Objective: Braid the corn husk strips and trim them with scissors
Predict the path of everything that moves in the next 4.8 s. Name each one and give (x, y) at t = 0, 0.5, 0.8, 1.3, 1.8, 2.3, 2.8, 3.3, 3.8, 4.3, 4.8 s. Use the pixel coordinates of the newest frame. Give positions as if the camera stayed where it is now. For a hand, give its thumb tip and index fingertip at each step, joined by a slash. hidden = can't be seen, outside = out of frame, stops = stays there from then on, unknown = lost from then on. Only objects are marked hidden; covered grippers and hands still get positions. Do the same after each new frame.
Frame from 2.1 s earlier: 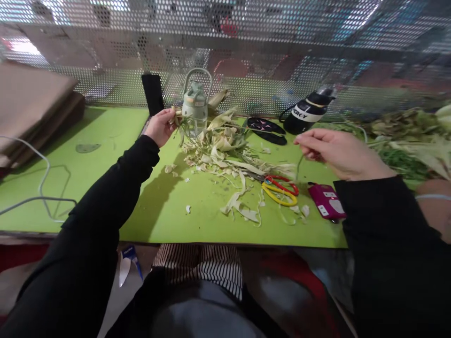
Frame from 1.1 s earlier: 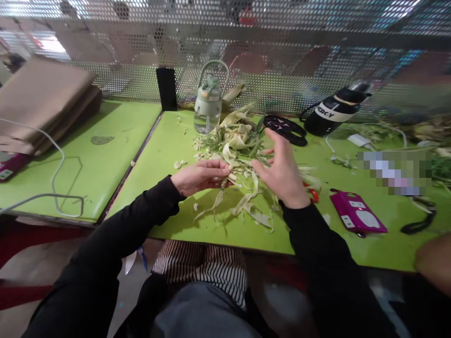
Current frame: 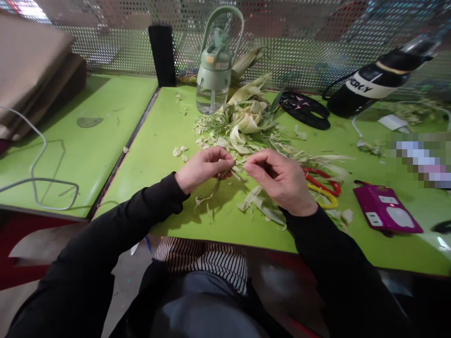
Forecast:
small pale corn husk bundle: (235, 170) (244, 175) (246, 173) (237, 161) (243, 179) (240, 165) (233, 174) (244, 178) (239, 170) (239, 167) (242, 166)
left hand: (234, 163)/(231, 164) (248, 181)/(243, 180) (254, 181)/(259, 164) (236, 151)/(234, 151) (254, 191)/(258, 144) (243, 157)/(240, 155) (239, 173)/(239, 160) (251, 187)/(255, 178) (240, 161)/(236, 161) (242, 159)/(238, 158) (245, 166)/(243, 155)
right hand: (245, 164)/(248, 169) (241, 162)/(245, 165) (243, 161)/(244, 165) (249, 169)/(254, 178) (242, 165)/(248, 172) (248, 169)/(238, 168) (246, 177)/(238, 178) (242, 168)/(246, 171) (248, 166)/(251, 171) (242, 168)/(243, 164) (244, 172)/(242, 169)

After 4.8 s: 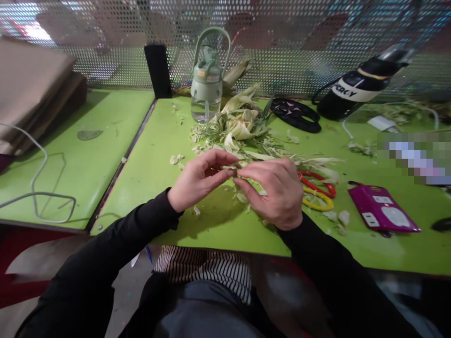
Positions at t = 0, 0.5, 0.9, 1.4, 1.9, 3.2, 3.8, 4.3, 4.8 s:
small pale corn husk bundle: (235, 173) (237, 175) (241, 174) (239, 182) (239, 184) (243, 188) (238, 184) (246, 189) (242, 187)
thin green husk strip: (235, 170) hidden hidden hidden hidden (242, 178) (241, 177) hidden hidden
left hand: (237, 172)/(236, 162) (235, 178)/(235, 154) (238, 173)/(236, 164) (238, 181)/(236, 177) (237, 186)/(233, 170) (241, 186)/(237, 181) (243, 186)/(238, 180) (244, 190)/(242, 192) (248, 192)/(235, 184)
right hand: (237, 178)/(235, 175) (240, 175)/(239, 175) (248, 172)/(248, 173) (240, 177)/(239, 178) (241, 169)/(243, 171) (251, 167)/(255, 177) (243, 175)/(242, 172) (244, 170)/(246, 175) (244, 179)/(244, 181)

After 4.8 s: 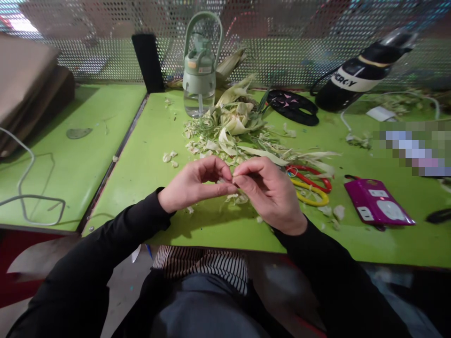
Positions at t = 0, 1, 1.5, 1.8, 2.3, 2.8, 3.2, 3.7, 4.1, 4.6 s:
small pale corn husk bundle: (233, 185) (230, 178) (229, 177) (231, 180) (233, 181) (228, 178) (227, 178) (229, 176) (228, 174) (229, 179)
thin green husk strip: hidden (228, 167) (228, 171) (231, 173) (237, 171) hidden hidden hidden (229, 170) hidden
left hand: (239, 190)/(227, 181) (232, 180)/(226, 179) (229, 178)/(225, 180) (231, 180)/(228, 181) (232, 180)/(230, 182) (229, 178)/(226, 183) (228, 177)/(226, 184) (227, 171)/(226, 177) (225, 168)/(223, 172) (227, 180)/(226, 179)
right hand: (235, 177)/(235, 179) (237, 171)/(234, 173) (228, 182)/(228, 172) (233, 174)/(236, 178) (237, 166)/(241, 165) (228, 175)/(223, 166) (229, 178)/(217, 168) (235, 172)/(225, 157) (234, 169)/(235, 172) (228, 169)/(232, 174)

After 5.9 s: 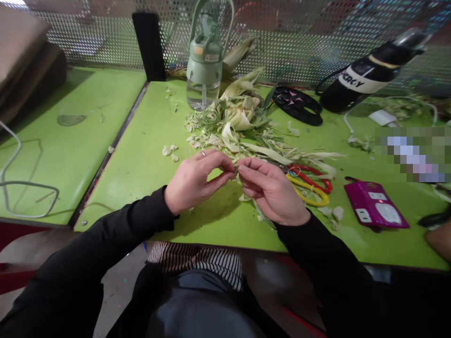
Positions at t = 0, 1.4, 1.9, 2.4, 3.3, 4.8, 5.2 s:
small pale corn husk bundle: (236, 173) (228, 168) (238, 178) (235, 184) (240, 185) (227, 189) (227, 199)
thin green husk strip: hidden (235, 164) (236, 160) (235, 170) (237, 174) (232, 169) (240, 178)
left hand: (230, 171)/(230, 172) (218, 156)/(215, 158) (223, 164)/(219, 168) (234, 172)/(232, 172) (230, 173)/(227, 175) (235, 166)/(221, 172) (237, 183)/(232, 181)
right hand: (236, 166)/(236, 169) (242, 165)/(241, 171) (252, 158)/(257, 173) (247, 162)/(246, 174) (258, 156)/(257, 170) (242, 161)/(242, 170) (245, 168)/(246, 175)

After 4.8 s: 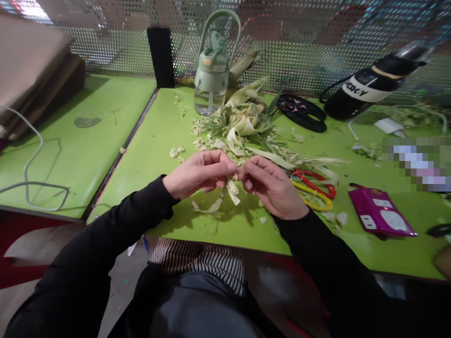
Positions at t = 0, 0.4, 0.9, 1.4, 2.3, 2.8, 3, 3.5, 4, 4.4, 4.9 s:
small pale corn husk bundle: (232, 190) (232, 199) (237, 196) (226, 192) (232, 186) (228, 184) (230, 186) (226, 186) (225, 182) stops
thin green husk strip: (237, 171) (244, 180) (241, 175) (227, 188) (230, 178) hidden hidden hidden (226, 173) stops
left hand: (239, 168)/(226, 173) (241, 184)/(237, 182) (236, 180)/(235, 176) (220, 187)/(220, 187) (225, 184)/(222, 181) (228, 185)/(221, 182) (230, 188)/(222, 183) (228, 186)/(220, 182) (227, 180)/(218, 170) (229, 176)/(217, 163) (226, 177)/(216, 162)
right hand: (247, 163)/(246, 172) (249, 171)/(250, 177) (251, 165)/(251, 171) (232, 195)/(238, 199) (237, 177)/(238, 176) (229, 185)/(230, 184) (230, 184)/(231, 186) (224, 190)/(225, 187) (231, 183)/(229, 182) (226, 184)/(227, 183) (231, 180)/(231, 183)

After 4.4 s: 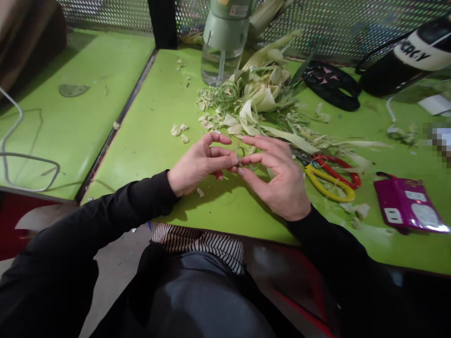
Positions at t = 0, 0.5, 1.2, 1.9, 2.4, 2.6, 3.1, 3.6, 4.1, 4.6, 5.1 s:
left hand: (242, 159)/(228, 143) (238, 159)/(227, 142) (235, 168)/(237, 146) (228, 164)/(241, 149) (235, 163)/(239, 160) (241, 165)/(239, 161) (244, 163)/(239, 163) (240, 163)/(235, 161) stops
right hand: (237, 168)/(239, 166) (244, 164)/(244, 167) (240, 168)/(241, 170) (238, 163)/(237, 161) (244, 163)/(245, 164) (246, 163)/(247, 164) (246, 164)/(248, 165) (244, 162)/(245, 165) (241, 164)/(244, 164) (241, 164)/(243, 166) (245, 158)/(242, 157)

